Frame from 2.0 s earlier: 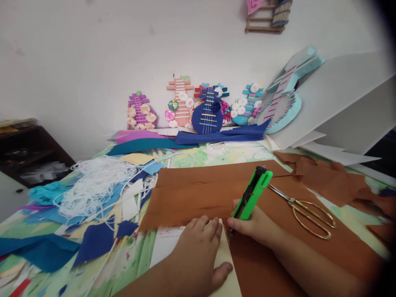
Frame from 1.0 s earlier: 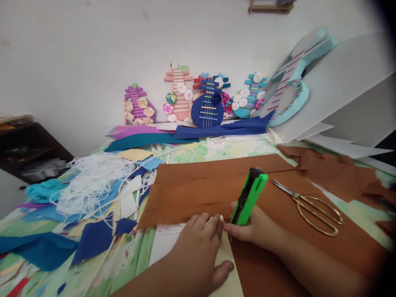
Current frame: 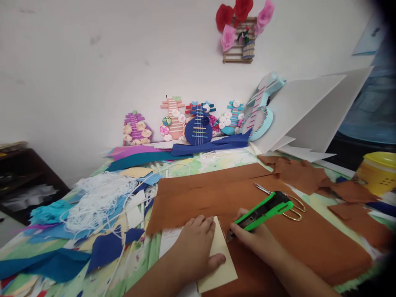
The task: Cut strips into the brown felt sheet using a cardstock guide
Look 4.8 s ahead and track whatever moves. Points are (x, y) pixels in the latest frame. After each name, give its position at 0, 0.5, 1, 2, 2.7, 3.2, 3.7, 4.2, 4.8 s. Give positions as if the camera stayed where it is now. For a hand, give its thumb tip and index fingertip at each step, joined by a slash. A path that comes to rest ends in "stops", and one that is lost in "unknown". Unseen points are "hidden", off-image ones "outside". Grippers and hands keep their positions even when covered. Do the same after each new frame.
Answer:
green and black utility knife: (260, 214) (264, 215) (266, 226) (273, 230) (264, 229) (266, 224) (262, 221) (264, 227) (258, 215)
pale yellow cardstock: (218, 257) (218, 263) (220, 266) (220, 269) stops
left hand: (226, 259)/(218, 224) (227, 266)/(218, 236) (228, 272)/(225, 250) (227, 269)/(227, 247) (227, 268)/(220, 255) (226, 270)/(223, 252) (226, 270)/(221, 252) (225, 273)/(220, 257) (225, 272)/(223, 257)
right hand: (233, 223)/(241, 228) (232, 225)/(242, 230) (229, 232)/(240, 235) (231, 235)/(243, 238) (228, 240)/(240, 241) (229, 236)/(241, 235) (228, 238)/(241, 238) (227, 241)/(239, 237) (229, 236)/(242, 238)

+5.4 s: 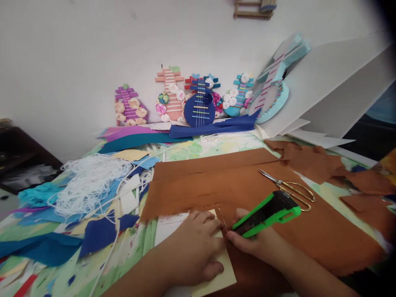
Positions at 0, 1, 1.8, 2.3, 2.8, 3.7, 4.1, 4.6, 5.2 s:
green and black utility knife: (265, 214) (265, 216) (264, 213) (269, 217) (265, 211) (264, 206) (266, 219) (265, 215) (263, 217)
left hand: (223, 270)/(221, 249) (224, 274)/(224, 248) (224, 275)/(226, 248) (224, 285)/(228, 258) stops
right hand: (230, 234)/(240, 233) (231, 235)/(241, 235) (231, 236)/(244, 236) (229, 235)/(241, 234) (232, 237)/(245, 238) (233, 233)/(246, 234) (233, 244)/(244, 242) (231, 239)/(243, 239) (233, 245)/(246, 243)

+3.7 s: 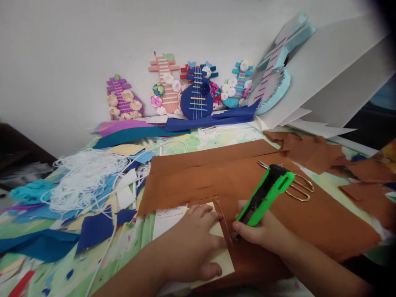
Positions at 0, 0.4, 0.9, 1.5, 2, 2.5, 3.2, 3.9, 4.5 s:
green and black utility knife: (264, 197) (265, 211) (264, 206) (262, 208) (263, 206) (266, 205) (263, 208) (265, 198) (258, 211)
right hand: (232, 225)/(244, 226) (232, 235)/(243, 234) (229, 231)/(242, 230) (232, 237)/(245, 234) (232, 235)/(244, 234) (229, 230)/(242, 231) (233, 239)/(244, 236) (233, 230)/(246, 229) (233, 241)/(241, 239)

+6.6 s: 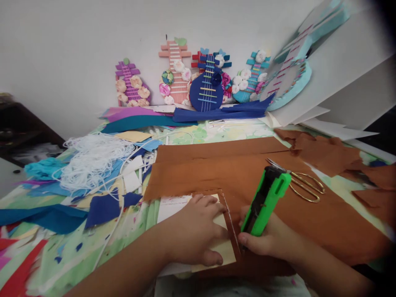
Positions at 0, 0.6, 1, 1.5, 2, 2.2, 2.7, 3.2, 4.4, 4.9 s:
green and black utility knife: (265, 204) (272, 213) (271, 207) (278, 216) (270, 197) (269, 207) (275, 212) (272, 203) (289, 223) (298, 227)
right hand: (238, 237)/(249, 233) (240, 241)/(250, 242) (239, 240)/(249, 238) (240, 244)/(247, 242) (242, 235)/(255, 232) (241, 246)/(250, 240) (240, 247)/(249, 244) (239, 244)/(250, 239) (240, 254)/(252, 248) (241, 252)/(253, 247)

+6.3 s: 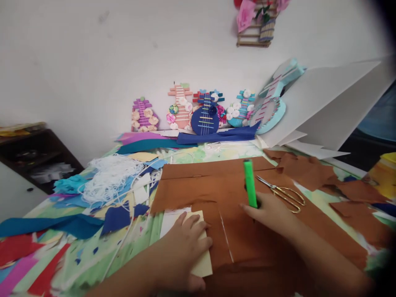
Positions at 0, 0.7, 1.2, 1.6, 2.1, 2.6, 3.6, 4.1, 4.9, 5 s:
gold-handled scissors: (282, 193) (282, 193) (282, 193) (282, 191) (253, 216) (242, 282) (246, 236) (248, 239) (231, 246) (231, 246)
pale yellow cardstock: (197, 245) (158, 242) stops
left hand: (205, 291)/(209, 246) (207, 293)/(209, 269) (229, 289)/(240, 279) outside (274, 235)/(263, 217) (246, 232)/(244, 256) (224, 283)/(229, 269) (223, 285)/(228, 266) (229, 289)/(227, 265) (229, 290)/(227, 265)
right hand: (241, 204)/(255, 212) (236, 201)/(244, 207) (259, 185)/(271, 189) (280, 195)/(296, 203) (257, 232)/(255, 232) (248, 287)/(230, 266) (253, 202)/(236, 203) (262, 206)/(240, 203) (223, 206)/(224, 219) (223, 206)/(226, 220)

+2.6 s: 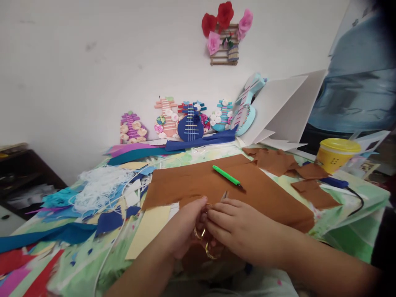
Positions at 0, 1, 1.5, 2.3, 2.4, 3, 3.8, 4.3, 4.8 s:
gold-handled scissors: (209, 233) (217, 208) (218, 210) (209, 221) (209, 221) (211, 225) (223, 213) (217, 222) (216, 230)
left hand: (213, 201)/(213, 218) (206, 253)/(211, 243) (205, 253)/(210, 240) (210, 258)/(209, 240) (211, 258)/(209, 240) (211, 259)/(209, 240) (209, 258)/(210, 242) (211, 260)/(212, 244) (213, 260)/(212, 244)
right hand: (215, 238)/(203, 229) (220, 181)/(212, 188) (225, 183)/(215, 187) (202, 192)/(205, 203) (202, 192)/(206, 204) (203, 190)/(205, 204) (233, 181)/(222, 191) (213, 186)/(211, 200) (209, 195)/(213, 211)

